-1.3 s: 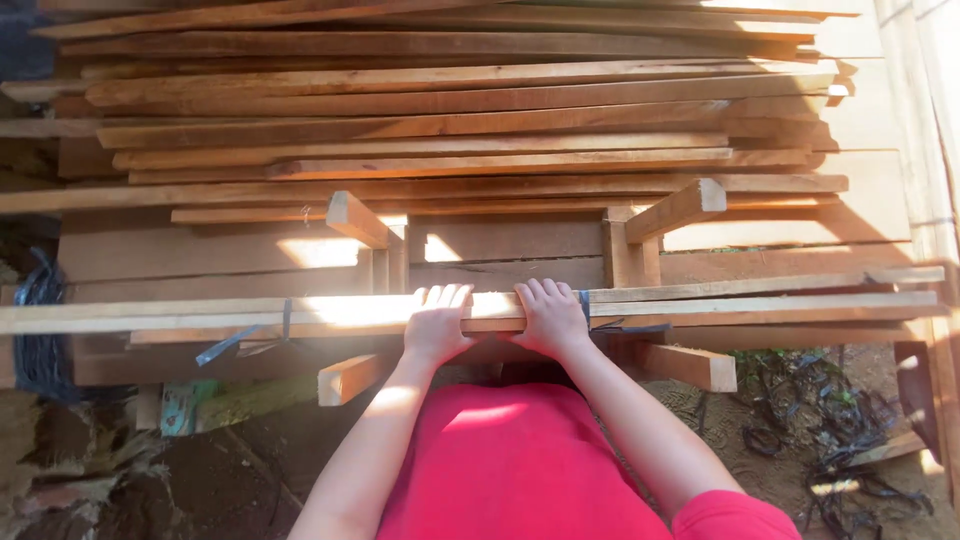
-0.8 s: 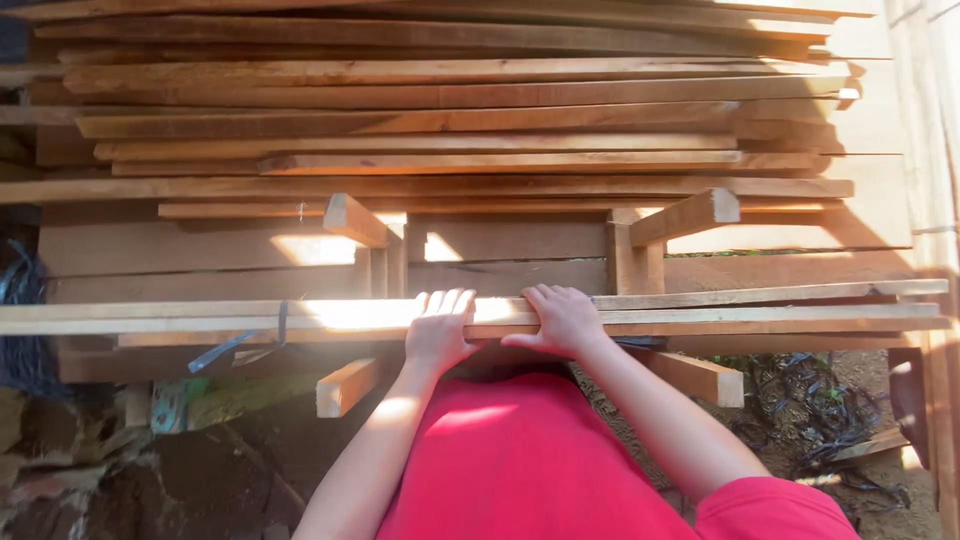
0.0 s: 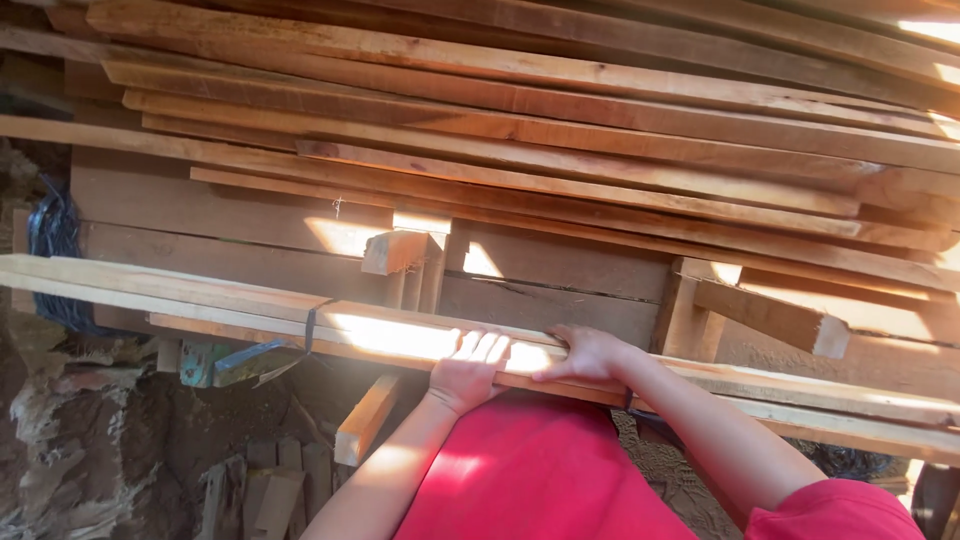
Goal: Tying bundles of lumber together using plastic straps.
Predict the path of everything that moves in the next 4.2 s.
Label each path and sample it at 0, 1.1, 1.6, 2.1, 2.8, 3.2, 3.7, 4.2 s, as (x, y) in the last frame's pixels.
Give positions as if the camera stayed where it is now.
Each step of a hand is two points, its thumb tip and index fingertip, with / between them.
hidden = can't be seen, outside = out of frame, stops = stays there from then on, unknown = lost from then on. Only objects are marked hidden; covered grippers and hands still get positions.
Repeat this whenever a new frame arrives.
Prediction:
strapped bundle of wooden slats: (489, 354) (491, 359) (492, 350) (494, 358) (502, 307) (504, 307) (504, 304) (489, 366)
left hand: (516, 381)/(504, 347) (483, 376)/(503, 339) (505, 379)/(506, 330) (472, 345)/(483, 353) (482, 301)/(494, 305) (484, 299)/(493, 299) (476, 305)/(493, 312) (451, 364)/(479, 353)
right hand: (534, 381)/(550, 337) (531, 389)/(544, 333) (539, 377)/(546, 340) (534, 397)/(546, 338) (557, 351)/(554, 284) (546, 360)/(557, 280) (543, 334)/(573, 306) (537, 403)/(560, 353)

